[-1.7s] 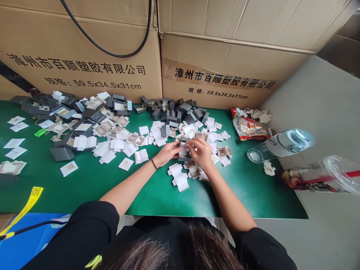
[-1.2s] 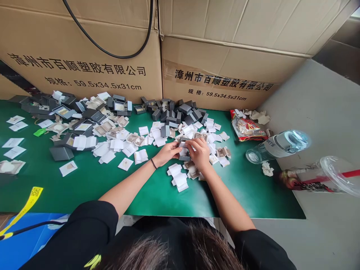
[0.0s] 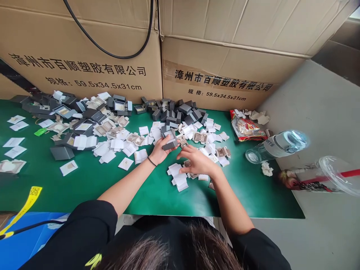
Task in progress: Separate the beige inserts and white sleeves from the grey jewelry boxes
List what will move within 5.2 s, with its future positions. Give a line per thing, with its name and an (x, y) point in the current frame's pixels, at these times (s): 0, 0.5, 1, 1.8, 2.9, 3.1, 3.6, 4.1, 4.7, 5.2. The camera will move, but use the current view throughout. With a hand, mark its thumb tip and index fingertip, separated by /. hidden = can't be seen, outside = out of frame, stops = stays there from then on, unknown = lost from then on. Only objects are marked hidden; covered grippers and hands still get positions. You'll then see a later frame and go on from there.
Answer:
grey hinged jewelry box: (169, 141) (164, 140) (167, 146) (169, 146) (171, 147) (171, 148) (172, 150) (173, 150) (171, 149) (170, 144)
white and beige box insert: (181, 181) (180, 156) (192, 143) (186, 144) (182, 141) (182, 142) (183, 142) (183, 142) (183, 144) (184, 141)
left hand: (170, 135)/(174, 137) (166, 134)/(172, 135) (172, 139)/(179, 139) (173, 140)/(180, 139) (173, 140)/(176, 139) (173, 141)/(177, 138) (174, 143)/(177, 140) (175, 143)/(179, 141) (175, 142)/(178, 142) (172, 138)/(172, 133)
right hand: (180, 171)/(179, 162) (182, 153)/(180, 149) (192, 140)/(187, 137) (189, 143)/(186, 136) (185, 146)/(185, 139) (184, 148)/(184, 139) (183, 148)/(184, 138) (183, 147)/(183, 140) (183, 148)/(183, 143) (185, 145)/(184, 140)

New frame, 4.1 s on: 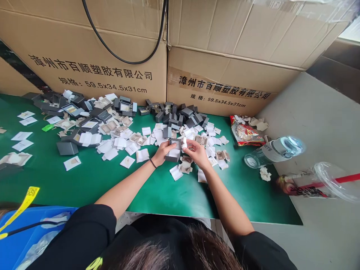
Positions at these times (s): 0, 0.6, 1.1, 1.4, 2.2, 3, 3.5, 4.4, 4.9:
white and beige box insert: (184, 143) (184, 145) (185, 143) (186, 143) (179, 147) (179, 147) stops
left hand: (177, 144)/(180, 143) (177, 142)/(179, 143) (174, 139)/(174, 135) (176, 141)/(177, 139) (177, 144)/(175, 142) stops
right hand: (184, 148)/(184, 141) (184, 149)/(184, 144) (186, 146)/(185, 142) (186, 147)/(187, 139) (179, 152)/(180, 142) (179, 154)/(179, 142) (177, 154)/(180, 146) (180, 154)/(177, 149) (179, 156)/(177, 152)

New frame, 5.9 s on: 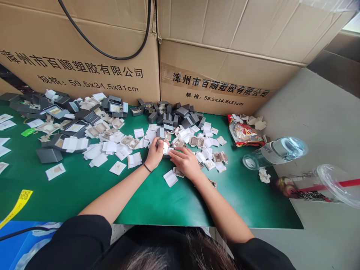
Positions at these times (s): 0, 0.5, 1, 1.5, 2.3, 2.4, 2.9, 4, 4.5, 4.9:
white and beige box insert: (167, 149) (167, 149) (166, 148) (167, 149) (170, 151) (170, 151) (172, 155) stops
left hand: (161, 140)/(165, 143) (160, 140)/(165, 143) (159, 139)/(166, 143) (161, 139)/(166, 144) (169, 147)/(171, 146) (169, 147)/(172, 145) (170, 147)/(171, 145) stops

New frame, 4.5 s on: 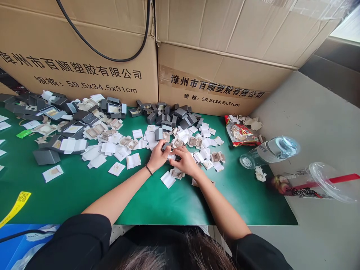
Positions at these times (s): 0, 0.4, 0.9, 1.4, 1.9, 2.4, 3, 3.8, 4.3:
left hand: (170, 146)/(169, 147) (170, 146)/(169, 147) (170, 145)/(168, 146) (169, 144)/(168, 146) (170, 144)/(169, 145) (167, 145)/(169, 146) (162, 143)/(170, 147) (164, 144)/(169, 145) (161, 142)/(167, 144)

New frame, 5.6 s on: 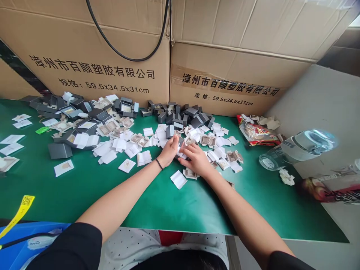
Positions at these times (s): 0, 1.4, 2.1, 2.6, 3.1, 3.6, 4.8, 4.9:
grey hinged jewelry box: (179, 149) (183, 147) (184, 148) (186, 153) (192, 143) (192, 143) (188, 145) (189, 146)
white and beige box insert: (182, 153) (185, 151) (186, 152) (188, 151) (190, 150) (191, 149) (188, 147) (188, 148)
left hand: (175, 133)/(183, 144) (179, 142)/(183, 140) (185, 150)/(187, 143) (189, 161)/(194, 150) (182, 140)/(186, 138) (189, 145)/(187, 143) (186, 142)/(183, 147) (185, 141)/(182, 148)
right hand: (179, 159)/(179, 155) (180, 158)/(182, 146) (182, 155)/(185, 152) (187, 151)/(185, 148) (195, 142)/(192, 142) (195, 141)/(193, 142) (192, 143)/(194, 146) (193, 143)/(195, 145)

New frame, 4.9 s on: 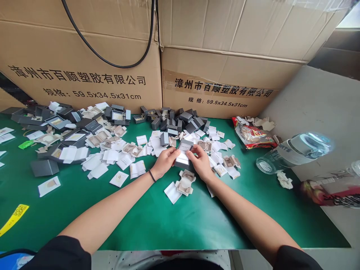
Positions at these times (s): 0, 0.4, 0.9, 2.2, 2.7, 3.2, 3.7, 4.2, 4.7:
grey hinged jewelry box: (184, 154) (187, 156) (185, 150) (187, 149) (189, 150) (179, 145) (186, 150) (183, 151) (184, 146)
white and beige box insert: (183, 157) (187, 157) (183, 152) (184, 153) (181, 150) (179, 148) (184, 156) (183, 154) (190, 140)
left hand: (180, 150)/(177, 157) (183, 152)/(181, 158) (182, 152)/(178, 148) (183, 154)/(180, 150) (183, 156)/(182, 151) (176, 148)/(177, 142) (180, 151)/(182, 144) (182, 153)/(184, 150) (182, 153)/(182, 141)
right hand: (188, 152)/(190, 153) (190, 151)/(189, 150) (185, 155)/(187, 154) (187, 154)/(182, 156) (187, 153)/(186, 154) (193, 147)/(189, 149) (188, 151)/(186, 148) (189, 150)/(188, 153) (188, 153)/(188, 156)

